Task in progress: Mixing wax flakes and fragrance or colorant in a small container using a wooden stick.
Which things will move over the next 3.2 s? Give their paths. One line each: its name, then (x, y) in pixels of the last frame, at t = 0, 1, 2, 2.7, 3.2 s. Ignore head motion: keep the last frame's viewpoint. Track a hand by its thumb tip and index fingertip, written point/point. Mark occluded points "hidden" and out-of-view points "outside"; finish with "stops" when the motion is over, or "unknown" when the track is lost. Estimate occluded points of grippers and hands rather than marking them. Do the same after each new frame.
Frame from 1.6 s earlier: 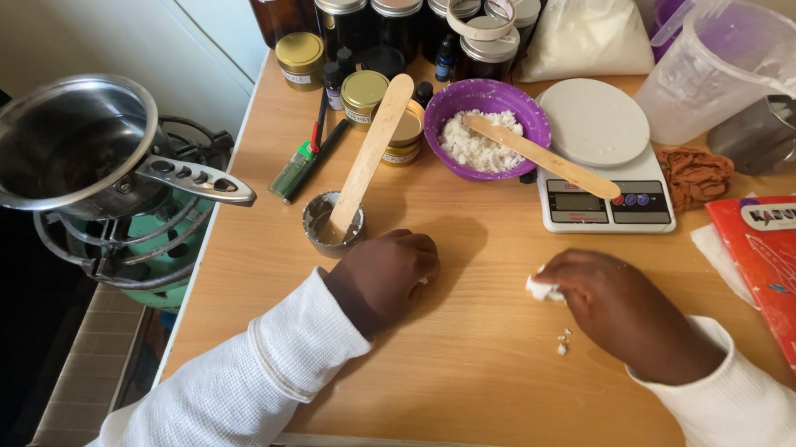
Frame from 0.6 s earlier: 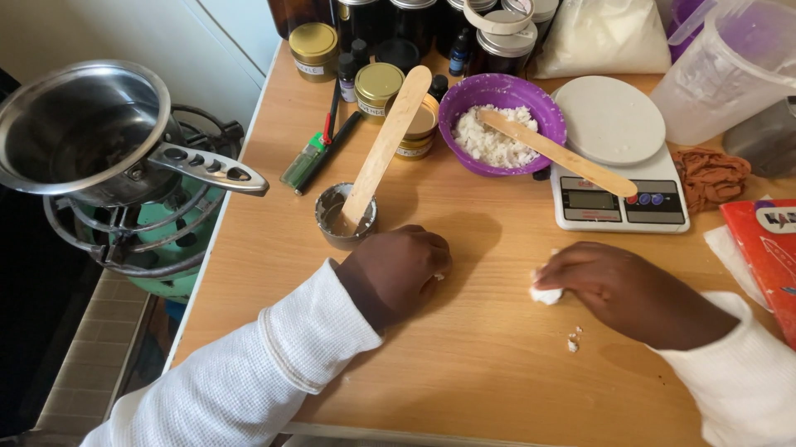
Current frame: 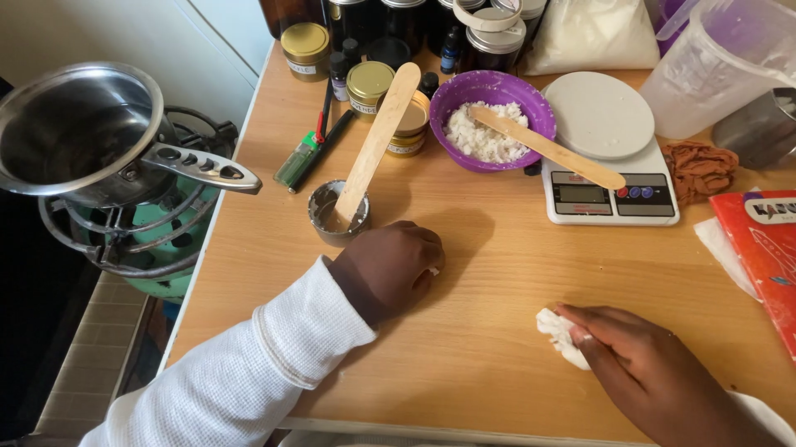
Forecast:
crumpled white tissue wad: (561, 337) (541, 348) (587, 284) (548, 324) (538, 335)
right hand: (576, 339)/(552, 310) (553, 370)/(528, 342) (582, 287)/(573, 276) (592, 322)/(538, 332) (547, 371)/(529, 331)

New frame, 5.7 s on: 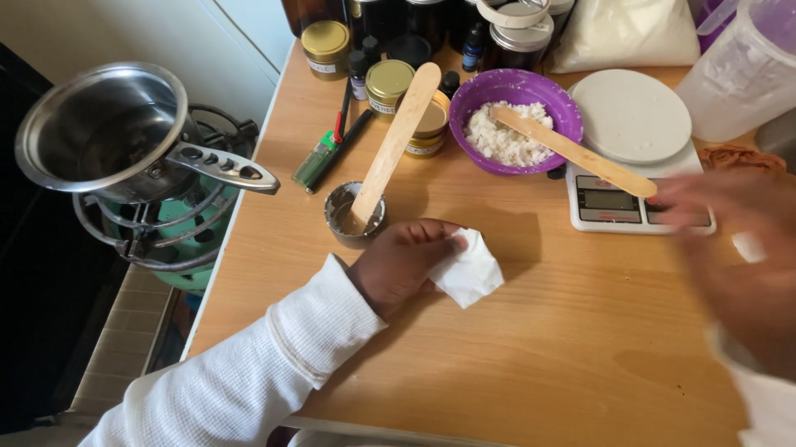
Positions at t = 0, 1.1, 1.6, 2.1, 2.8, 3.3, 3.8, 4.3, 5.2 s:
flat white tissue piece: (468, 268) (436, 186) (570, 276) (516, 352) (659, 277) (495, 381) (463, 392) stops
small metal tin with wax: (356, 212) (356, 212) (356, 212) (356, 212) (357, 217) (395, 235) (479, 266) (496, 269) (509, 246)
wooden stirring stick: (396, 145) (396, 145) (396, 145) (396, 145) (396, 145) (431, 168) (524, 193) (512, 191) (626, 194)
left hand: (467, 241)/(478, 243) (341, 190)/(368, 170) (392, 181)/(379, 128) (349, 272)/(348, 143) (351, 257)/(368, 161) (391, 279)/(401, 174) (487, 322)/(477, 208) (486, 309)/(503, 236) (509, 305)/(510, 218)
right hand: (617, 246)/(608, 217) (437, 244)/(415, 201) (612, 330)/(566, 287) (538, 410)/(506, 371) (688, 328)/(647, 285) (538, 428)/(498, 402) (578, 240)/(556, 244) (524, 164)/(516, 154) (770, 166)/(675, 214)

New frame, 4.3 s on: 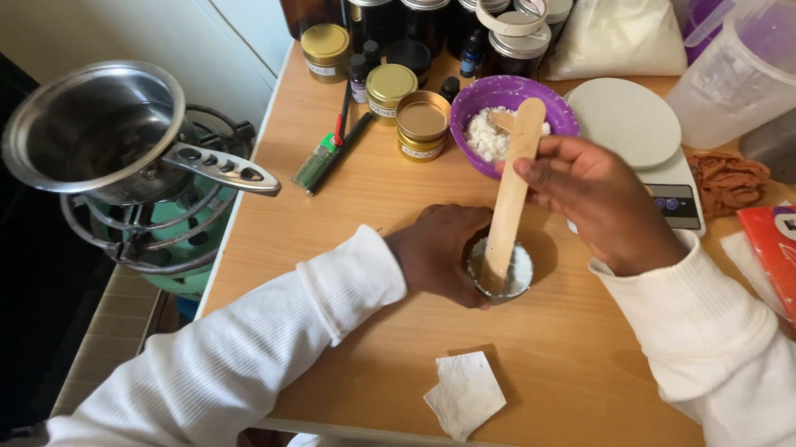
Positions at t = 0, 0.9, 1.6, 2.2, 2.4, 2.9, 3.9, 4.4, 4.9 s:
small metal tin with wax: (499, 268) (511, 246) (508, 249) (509, 251) (510, 251) (513, 245) (520, 230) (524, 229) (520, 237)
wooden stirring stick: (514, 192) (628, 191) (573, 233) (567, 198) (566, 200) (572, 189) (574, 170) (584, 165) (587, 172)
left hand: (486, 308)/(502, 237) (508, 305)/(508, 220) (507, 306)/(517, 229) (506, 308)/(514, 227) (509, 306)/(515, 226) (503, 307)/(517, 219) (510, 294)/(517, 230) (510, 294)/(518, 227) (502, 296)/(515, 223)
right hand: (525, 167)/(516, 157) (765, 166)/(673, 212) (683, 261)/(599, 278) (651, 158)/(594, 214) (650, 156)/(595, 213) (651, 153)/(596, 209) (641, 171)/(589, 231) (645, 164)/(593, 226) (668, 148)/(596, 210)

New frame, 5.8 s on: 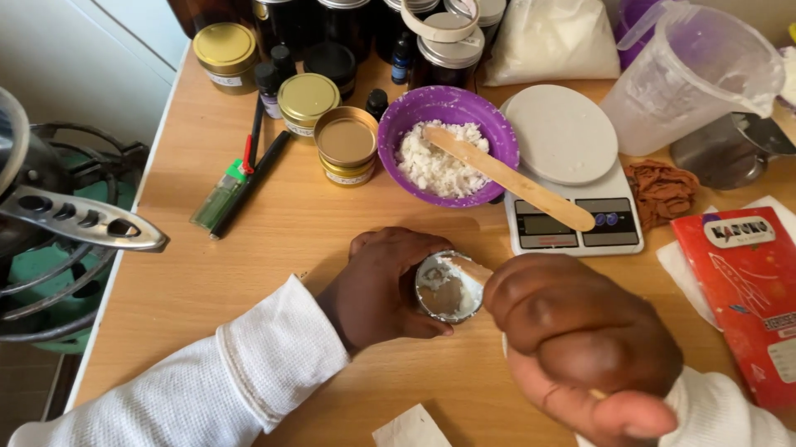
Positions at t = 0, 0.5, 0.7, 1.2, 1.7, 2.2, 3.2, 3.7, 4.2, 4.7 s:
small metal tin with wax: (449, 287) (449, 289) (448, 289) (450, 288) (448, 283) (449, 278) (446, 269) stops
wooden stirring stick: (520, 318) (508, 314) (503, 311) (501, 266) (530, 236) (553, 236) (493, 262) (514, 222) (515, 228) (518, 274)
left hand: (452, 342)/(453, 255) (455, 341)/(458, 265) (450, 339)/(458, 265) (449, 340)/(455, 251) (455, 350)/(446, 248) (454, 338)/(454, 232) (454, 320)/(446, 237) (458, 321)/(445, 239) (453, 311)/(439, 226) (447, 311)/(447, 235)
right hand: (673, 427)/(563, 370) (622, 413)/(532, 366) (607, 399)/(526, 359) (606, 255)/(534, 277) (652, 189)/(543, 245) (730, 206)/(584, 252) (589, 277)/(510, 286) (628, 169)/(538, 218) (625, 185)/(537, 235) (632, 303)/(528, 294)

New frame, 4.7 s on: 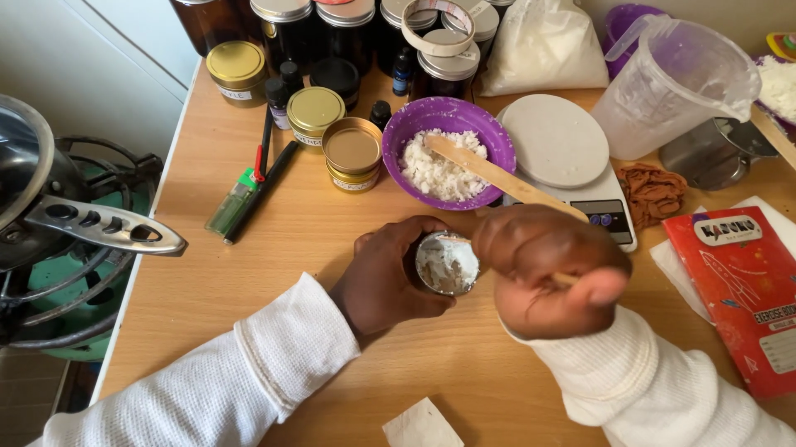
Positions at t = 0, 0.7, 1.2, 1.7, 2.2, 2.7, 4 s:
small metal tin with wax: (446, 263) (446, 261) (445, 255) (444, 255) (439, 254) stops
wooden stirring stick: (516, 261) (493, 230) (515, 224) (525, 236) (489, 266) (512, 204) (497, 214)
left hand: (450, 307)/(448, 234) (446, 301)/(446, 230) (459, 306)/(443, 215) (450, 296)/(446, 222) (452, 294)/(455, 233) (461, 287)/(435, 213) (451, 287)/(443, 225)
right hand: (616, 279)/(526, 281) (570, 229)/(497, 252) (628, 203)/(537, 235) (655, 247)/(549, 261) (562, 316)/(495, 295) (612, 172)/(530, 208) (581, 217)/(499, 235)

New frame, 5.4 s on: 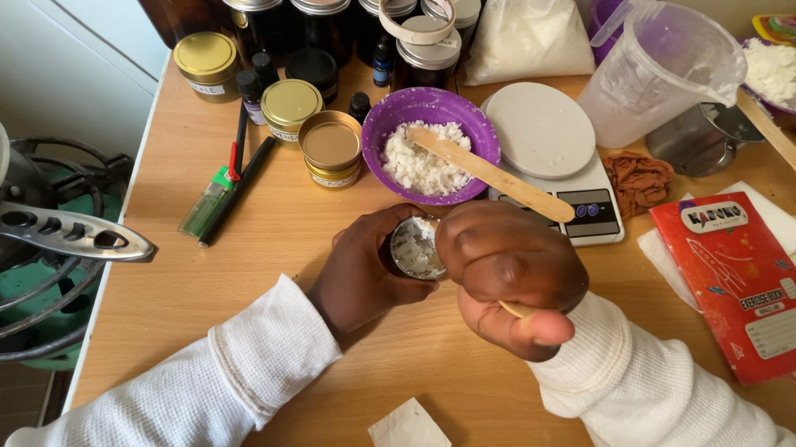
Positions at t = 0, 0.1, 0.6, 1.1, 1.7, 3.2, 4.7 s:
wooden stirring stick: (475, 271) (474, 268) (471, 268) (476, 229) (469, 221) (492, 200) (494, 209)
left hand: (439, 288)/(435, 227) (439, 288)/(435, 225) (438, 288)/(437, 225) (439, 293)/(433, 222) (437, 292)/(425, 213) (435, 295)/(430, 220) (438, 304)/(418, 214)
right hand: (564, 330)/(481, 293) (561, 329)/(479, 292) (551, 334)/(475, 293) (563, 233)/(484, 248) (552, 194)/(482, 237) (585, 163)/(505, 208) (599, 149)/(517, 224)

